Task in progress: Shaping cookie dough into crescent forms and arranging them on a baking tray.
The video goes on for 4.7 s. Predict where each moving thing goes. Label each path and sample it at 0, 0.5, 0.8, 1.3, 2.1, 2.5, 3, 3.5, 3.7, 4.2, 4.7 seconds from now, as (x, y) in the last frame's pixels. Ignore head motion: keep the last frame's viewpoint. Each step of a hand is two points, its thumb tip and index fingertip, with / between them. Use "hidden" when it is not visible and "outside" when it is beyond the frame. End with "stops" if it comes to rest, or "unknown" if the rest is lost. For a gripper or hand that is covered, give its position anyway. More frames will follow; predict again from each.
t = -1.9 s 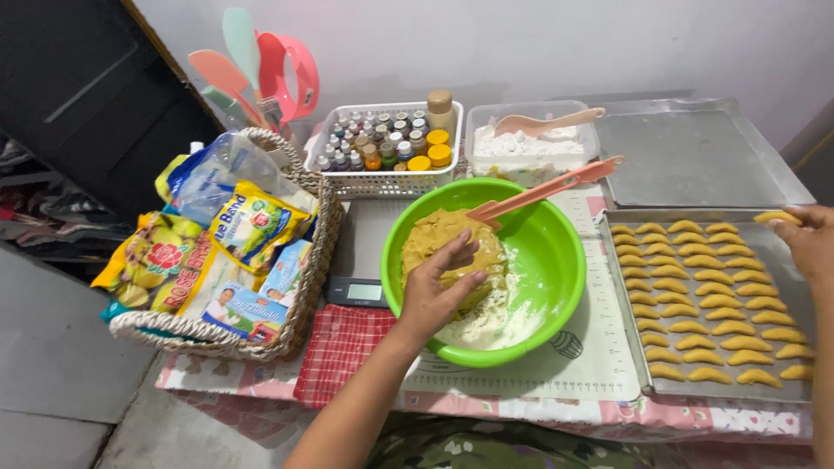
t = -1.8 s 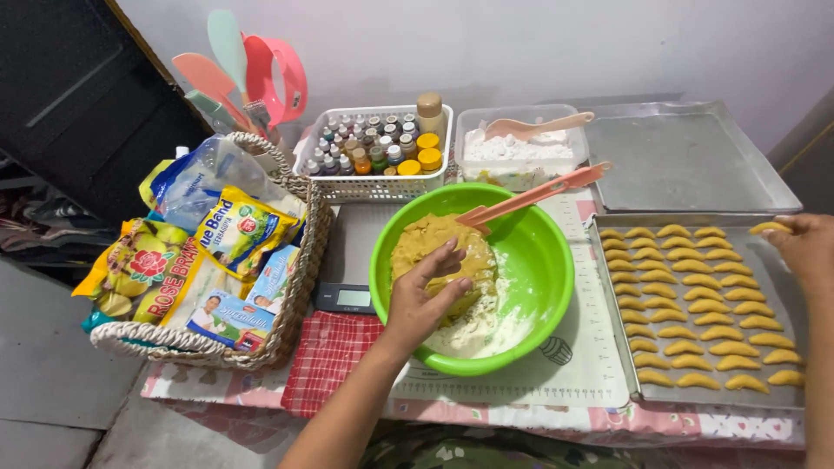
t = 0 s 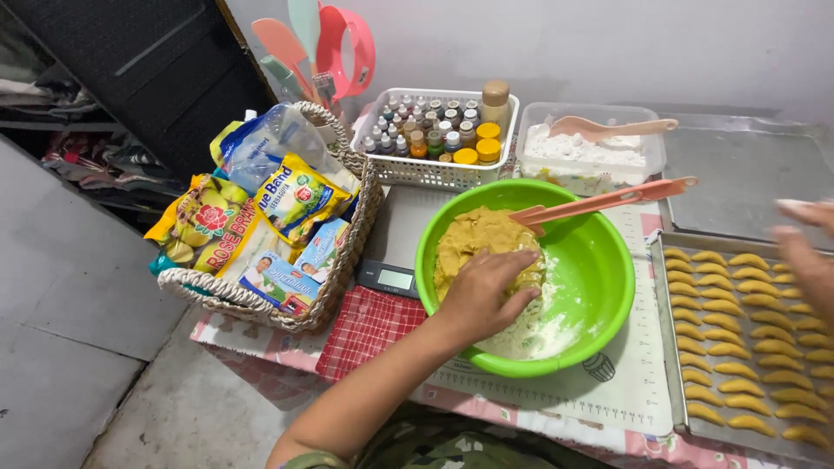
long pink spatula: (599, 203) (599, 203) (599, 203) (599, 203) (599, 203) (599, 203) (599, 203) (605, 196) (607, 200) (592, 176) (649, 229)
left hand: (539, 291)/(540, 256) (537, 265)/(519, 264) (525, 230)/(523, 224) (490, 212)/(491, 196) (482, 207)/(486, 194) (478, 209)/(482, 194) (473, 207)/(472, 187) (470, 207)/(466, 183) (469, 206)/(465, 182) (481, 216)/(478, 192) (478, 223)/(479, 199)
right hand: (746, 230)/(748, 208) (565, 240)/(558, 207) (555, 252)/(551, 237) (538, 321)/(563, 305) (525, 327)/(511, 330) (542, 329)/(541, 325) (559, 272)/(548, 253) (563, 204)/(569, 187) (567, 211)/(574, 199) (562, 188)/(563, 202) (639, 265)/(615, 246)

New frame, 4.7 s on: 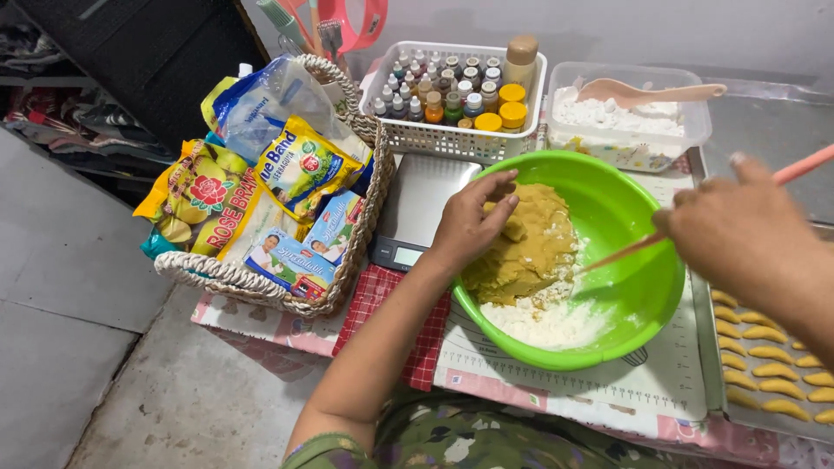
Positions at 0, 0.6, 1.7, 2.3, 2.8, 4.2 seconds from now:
long pink spatula: (710, 211) (675, 244) (704, 247) (659, 220) (635, 246) (668, 223)
left hand: (513, 199)/(514, 172) (512, 195)/(514, 171) (507, 193)/(510, 173) (503, 191)/(506, 172) (502, 189)/(506, 168) (483, 180)/(489, 158)
right hand: (691, 249)/(663, 227) (620, 276)/(619, 270) (655, 276)/(644, 271) (614, 260)/(609, 256) (595, 272)/(600, 271) (644, 226)/(594, 216)

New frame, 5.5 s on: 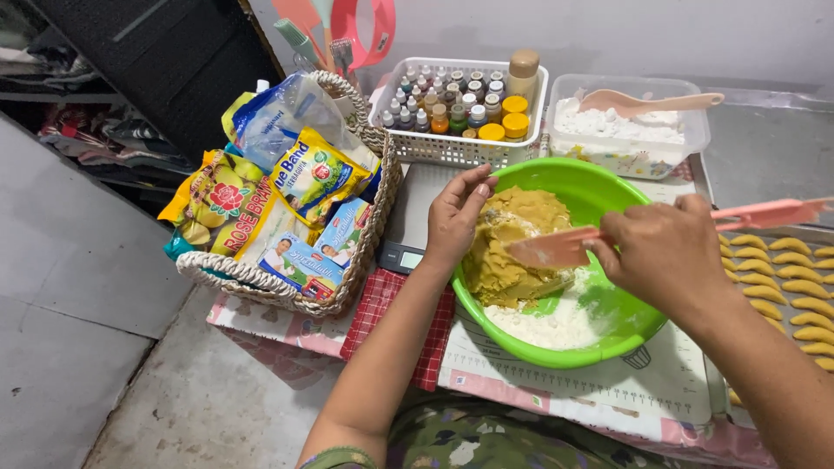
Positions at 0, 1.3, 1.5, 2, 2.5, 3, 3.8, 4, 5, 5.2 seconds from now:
long pink spatula: (665, 232) (617, 262) (690, 223) (585, 279) (694, 205) (642, 183) (644, 205) stops
left hand: (484, 188)/(488, 167) (477, 178)/(481, 159) (470, 177)/(480, 160) (474, 174)/(481, 157) (475, 178)/(483, 158) (472, 174)/(482, 154) (465, 173)/(472, 152) stops
right hand: (589, 238)/(613, 241) (554, 275)/(566, 276) (613, 219)/(618, 227) (547, 269)/(537, 253) (648, 202)/(615, 194) (589, 194)/(590, 199) (488, 243)/(488, 209) (484, 246)/(479, 218) (522, 275)/(514, 252) (477, 252)/(476, 211)

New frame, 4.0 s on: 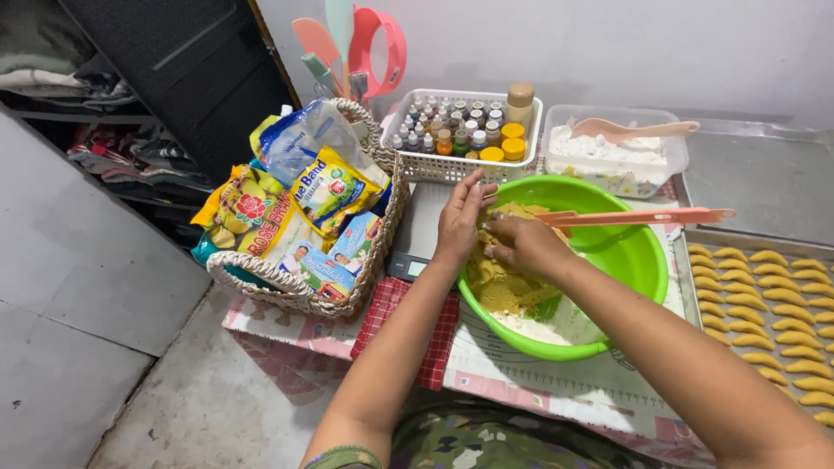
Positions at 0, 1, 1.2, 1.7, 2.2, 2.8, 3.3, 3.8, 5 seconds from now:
handful-sized ball of yellow dough: hidden hidden hidden hidden hidden (529, 236) (521, 251) (523, 226) (543, 214)
left hand: (474, 187)/(480, 169) (477, 190)/(482, 171) (474, 188)/(481, 169) (475, 189)/(480, 170) (476, 187)/(481, 169) (478, 187)/(483, 169) (481, 188)/(486, 170) (513, 178)/(531, 178) (530, 163)/(547, 166)
right hand: (490, 255)/(485, 230) (526, 281)/(518, 261) (483, 259)/(483, 223) (505, 276)/(505, 254) (510, 281)/(502, 256) (523, 249)/(527, 224) (507, 263)/(504, 252) (529, 197)/(518, 186) (587, 156)/(580, 106)

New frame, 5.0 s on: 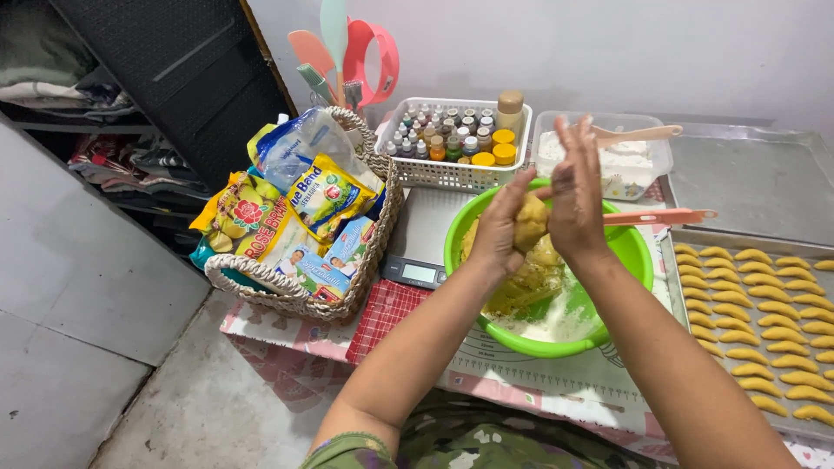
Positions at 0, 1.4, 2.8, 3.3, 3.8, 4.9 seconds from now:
handful-sized ball of yellow dough: (529, 221) (509, 216) (524, 222) (512, 229) (519, 219) (524, 239)
left hand: (514, 172)/(533, 175) (456, 179)/(504, 178) (460, 182)/(505, 183) (511, 189)/(519, 191) (458, 174)/(501, 182) (553, 247)/(536, 206)
right hand: (563, 166)/(559, 119) (487, 198)/(489, 186) (512, 200)/(510, 207) (581, 156)/(563, 124) (492, 203)/(499, 206) (584, 183)/(593, 151)

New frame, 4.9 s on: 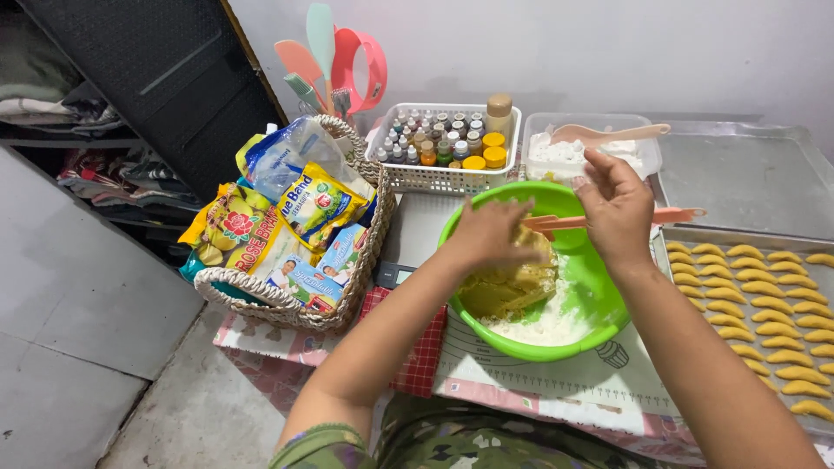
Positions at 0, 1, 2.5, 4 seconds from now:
handful-sized ball of yellow dough: (520, 238) (500, 228) (503, 235) hidden
small piece of yellow dough: hidden hidden (539, 218) (518, 249)
left hand: (549, 246)/(531, 205) (500, 251)/(498, 198) (504, 255)/(512, 218) (465, 196)/(533, 165)
right hand: (577, 181)/(585, 148) (511, 242)/(505, 207) (543, 203)/(534, 203) (497, 248)/(527, 168)

